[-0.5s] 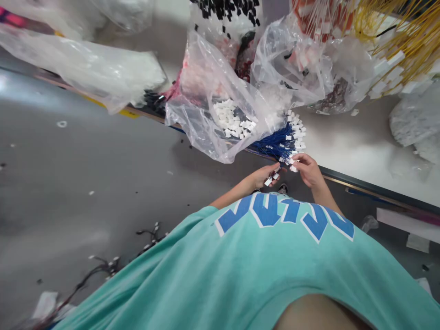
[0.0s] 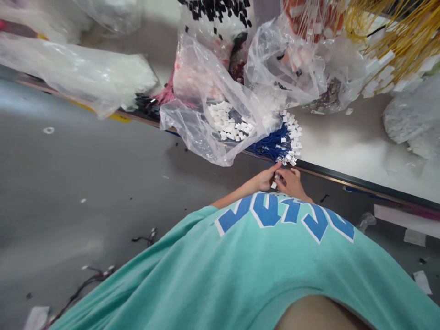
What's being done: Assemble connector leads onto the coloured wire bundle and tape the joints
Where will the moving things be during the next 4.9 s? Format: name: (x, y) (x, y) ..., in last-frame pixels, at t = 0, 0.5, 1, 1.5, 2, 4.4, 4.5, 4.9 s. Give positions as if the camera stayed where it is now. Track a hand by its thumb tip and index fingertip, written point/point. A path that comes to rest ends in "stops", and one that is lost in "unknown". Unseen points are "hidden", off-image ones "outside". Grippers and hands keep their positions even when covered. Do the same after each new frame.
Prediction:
clear bag of white connectors: (219, 119) (219, 119) (219, 119) (219, 119) (219, 119) hidden hidden (372, 148)
small bunch of blue leads with white connectors: (276, 176) (279, 178) (274, 178) (271, 168) (191, 164) (245, 170) (244, 170) (194, 145)
left hand: (280, 163)/(284, 174) (288, 177)/(287, 180) (281, 174)/(280, 180) (284, 175)/(277, 179) (210, 176)/(207, 186) (258, 186)/(256, 191) (255, 179)/(252, 185) (209, 120)/(201, 144)
right hand: (276, 180)/(273, 174) (281, 166)/(279, 169) (277, 156)/(275, 146) (265, 139)/(261, 121) (266, 124)/(267, 113) unknown

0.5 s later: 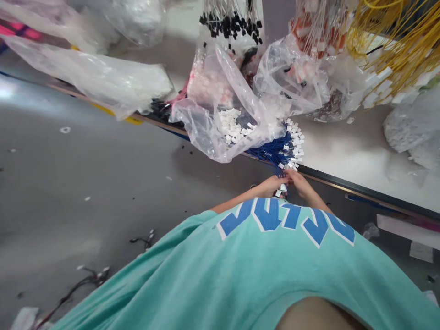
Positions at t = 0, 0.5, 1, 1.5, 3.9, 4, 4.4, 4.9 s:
clear bag of white connectors: (227, 124) (227, 124) (227, 124) (227, 124) hidden hidden (372, 155) (372, 155)
small bunch of blue leads with white connectors: (281, 182) (276, 182) (274, 171) (203, 163) (250, 172) (249, 171) (208, 146) (168, 162)
left hand: (290, 182)/(289, 184) (284, 179)/(282, 184) (286, 179)/(280, 182) (219, 174)/(215, 184) (262, 187)/(259, 192) (260, 180)/(256, 187) (222, 124)/(214, 145) (178, 153)/(176, 165)
right hand: (283, 170)/(282, 174) (280, 161)/(278, 151) (269, 144)/(266, 127) (271, 130)/(271, 121) unknown

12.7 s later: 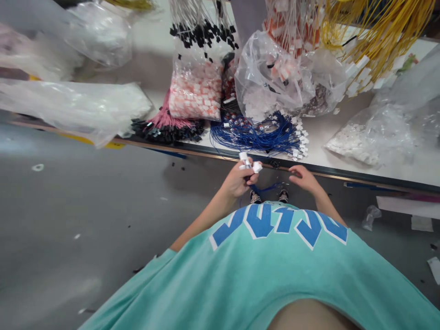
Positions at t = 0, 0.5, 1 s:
small bunch of blue leads with white connectors: (250, 174) (250, 180) (274, 151)
left hand: (259, 174)/(253, 164) (261, 179)/(258, 171) (272, 155)/(277, 144)
right hand: (290, 179)/(286, 174) (296, 160)/(296, 156) (298, 160)/(299, 160)

